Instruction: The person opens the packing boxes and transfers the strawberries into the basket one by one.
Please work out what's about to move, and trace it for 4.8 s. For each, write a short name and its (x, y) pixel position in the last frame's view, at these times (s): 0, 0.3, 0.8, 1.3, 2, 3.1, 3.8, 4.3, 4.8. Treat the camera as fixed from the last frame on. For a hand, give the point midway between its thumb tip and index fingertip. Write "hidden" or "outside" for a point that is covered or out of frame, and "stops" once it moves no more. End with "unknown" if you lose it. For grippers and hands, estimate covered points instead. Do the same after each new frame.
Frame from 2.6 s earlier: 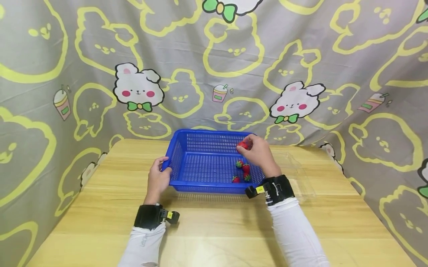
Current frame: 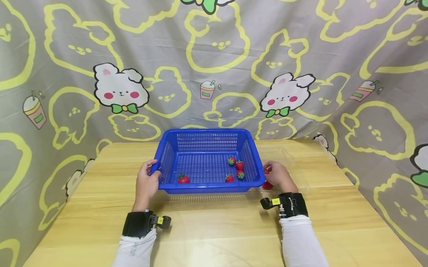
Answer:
red strawberry: (266, 171) (266, 171) (267, 172) (268, 171) (268, 170) (270, 167) (271, 166) stops
right hand: (265, 173) (266, 175) (266, 174) (267, 173) (268, 172) (269, 169) (271, 166) stops

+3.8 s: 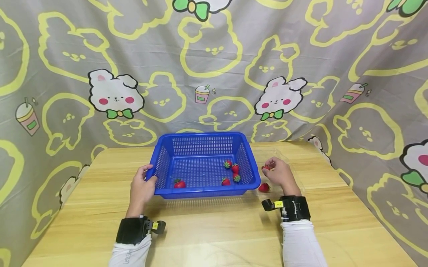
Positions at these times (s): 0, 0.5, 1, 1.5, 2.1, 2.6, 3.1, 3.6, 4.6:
red strawberry: (266, 168) (266, 166) (267, 164) (269, 162) (267, 158) (265, 152) (256, 149) (246, 150) (229, 156)
right hand: (266, 168) (267, 167) (267, 165) (268, 162) (267, 159) (264, 152) (255, 148) (244, 151) (226, 158)

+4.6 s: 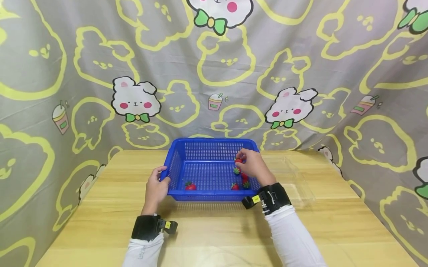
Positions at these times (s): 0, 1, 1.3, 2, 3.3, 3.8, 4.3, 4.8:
red strawberry: (239, 161) (233, 179) stops
red strawberry: (272, 193) (272, 193) (272, 193) (272, 193) (273, 187) (272, 185) (273, 183) (273, 181)
right hand: (237, 162) (258, 156) (272, 158) (276, 177) (272, 190) (272, 187) (273, 186) (274, 183)

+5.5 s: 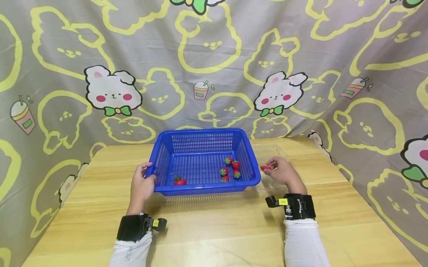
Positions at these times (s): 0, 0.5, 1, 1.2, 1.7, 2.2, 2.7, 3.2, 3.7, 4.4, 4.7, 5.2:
red strawberry: (265, 168) (267, 166) (266, 164) (267, 162) (267, 160) (267, 158) (264, 155) (256, 150) (245, 151) (233, 150) (228, 150) (224, 150)
right hand: (267, 169) (269, 167) (268, 166) (268, 164) (268, 162) (268, 160) (266, 156) (257, 152) (245, 152) (233, 151) (228, 151) (223, 151)

